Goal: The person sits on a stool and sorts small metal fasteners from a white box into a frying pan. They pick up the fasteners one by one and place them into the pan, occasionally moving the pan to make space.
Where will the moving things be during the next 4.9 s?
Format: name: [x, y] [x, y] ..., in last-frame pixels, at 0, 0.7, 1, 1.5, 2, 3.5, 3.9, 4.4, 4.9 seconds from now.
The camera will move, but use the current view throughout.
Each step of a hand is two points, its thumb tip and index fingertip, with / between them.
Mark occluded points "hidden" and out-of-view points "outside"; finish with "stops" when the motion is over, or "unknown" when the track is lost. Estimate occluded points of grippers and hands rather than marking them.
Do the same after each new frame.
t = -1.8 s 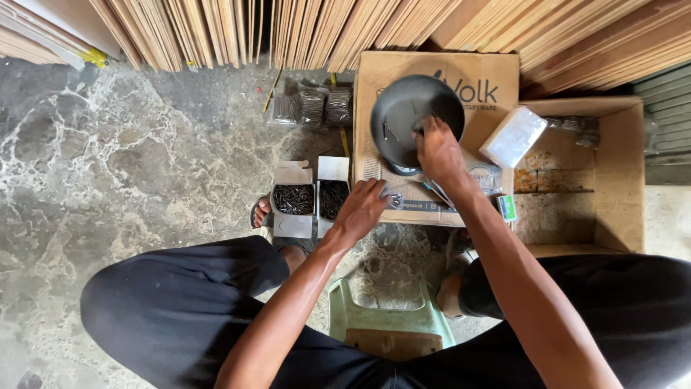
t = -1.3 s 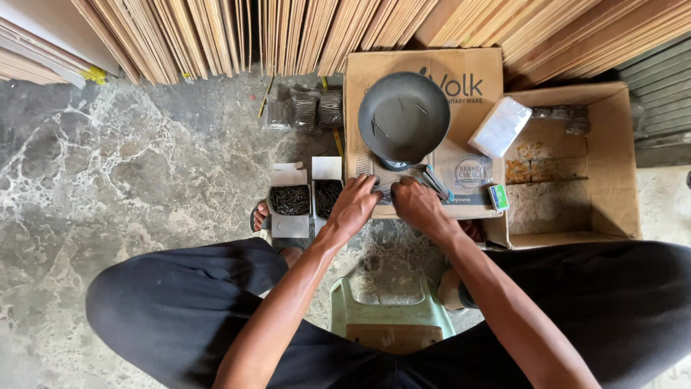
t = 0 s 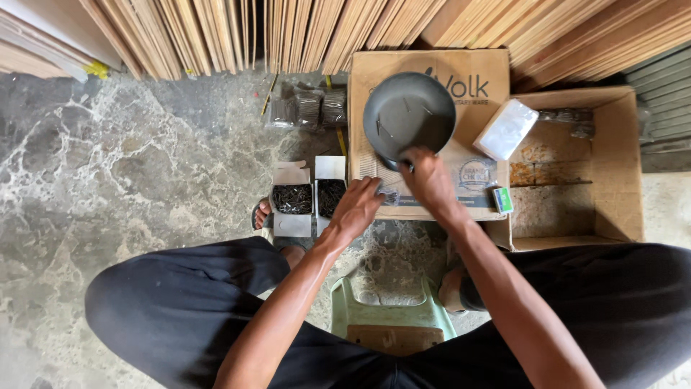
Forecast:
right hand: [402, 165]/[400, 160] [389, 127]/[399, 119] [382, 128]/[392, 125] [382, 146]/[395, 138] [396, 184]/[402, 177] [402, 156]/[403, 156] [383, 150]/[398, 145] [404, 119]/[419, 112] [396, 150]/[413, 140]

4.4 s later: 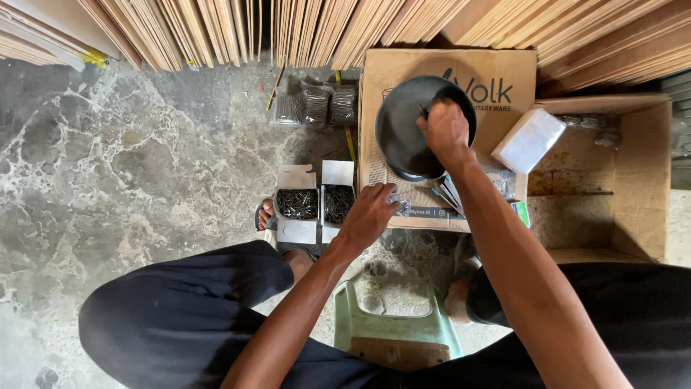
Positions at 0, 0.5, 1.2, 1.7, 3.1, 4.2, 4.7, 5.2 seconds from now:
small clear plastic bag of nails: [399, 204] [402, 204] [396, 206] [396, 207] [397, 207] [411, 215] [403, 216] [402, 213]
left hand: [390, 207]/[391, 211] [393, 209]/[391, 211] [386, 215]/[389, 217] [384, 213]/[386, 216] [388, 213]/[386, 218] [398, 224]/[400, 221] [403, 215]/[391, 208] [402, 215]/[395, 217]
right hand: [420, 123]/[436, 115] [412, 161]/[430, 151] [401, 209]/[403, 204] [406, 207]/[406, 209] [400, 210]/[405, 204] [416, 215]/[421, 210] [413, 219]/[413, 224] [415, 217]/[418, 214]

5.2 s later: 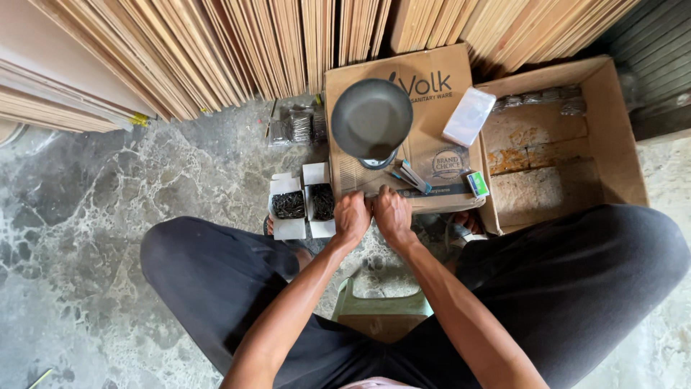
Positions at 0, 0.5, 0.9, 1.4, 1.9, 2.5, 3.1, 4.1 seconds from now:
small clear plastic bag of nails: [369, 200] [374, 199] [373, 198] [374, 191] [374, 193] [372, 191] [371, 188] [384, 191]
left hand: [370, 202]/[366, 205] [373, 209]/[369, 209] [369, 197]/[366, 199] [369, 192]/[366, 191] [366, 184]/[367, 186] [370, 191]/[366, 190] [372, 193]/[371, 188] [368, 202]/[378, 189]
right hand: [380, 201]/[383, 199] [383, 203]/[381, 214] [381, 195]/[387, 204] [383, 191]/[381, 193] [386, 187]/[381, 189] [372, 191]/[377, 187] [379, 190]/[379, 185] [386, 190]/[388, 182]

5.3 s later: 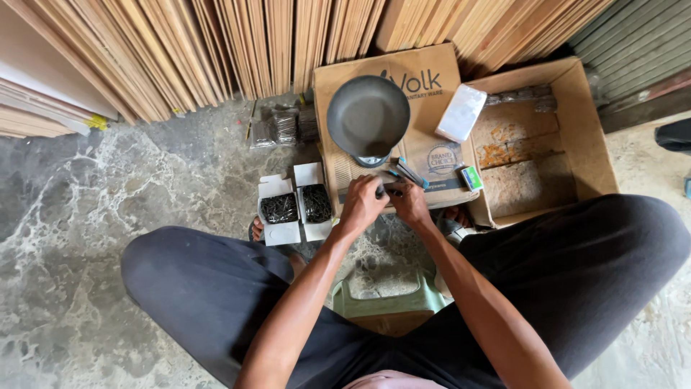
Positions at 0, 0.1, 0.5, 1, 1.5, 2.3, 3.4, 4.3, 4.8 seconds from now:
left hand: [386, 193]/[380, 194] [385, 196]/[382, 191] [385, 192]/[378, 179] [384, 195]/[378, 185] [386, 191]/[383, 186] [384, 188]/[378, 188] [370, 190]/[370, 184] [370, 195]/[373, 192] [366, 191]/[369, 187]

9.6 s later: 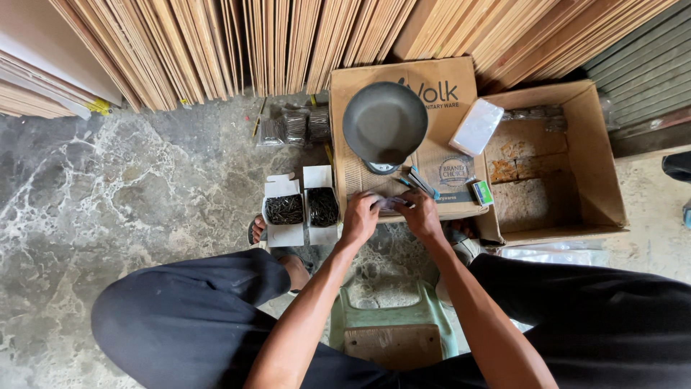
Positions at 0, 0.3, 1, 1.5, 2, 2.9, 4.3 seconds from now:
left hand: [384, 203]/[385, 201] [388, 192]/[386, 192] [386, 201]/[386, 195] [382, 189]/[382, 187] [384, 190]/[385, 188] [387, 187]/[389, 186] [384, 183]/[386, 184]

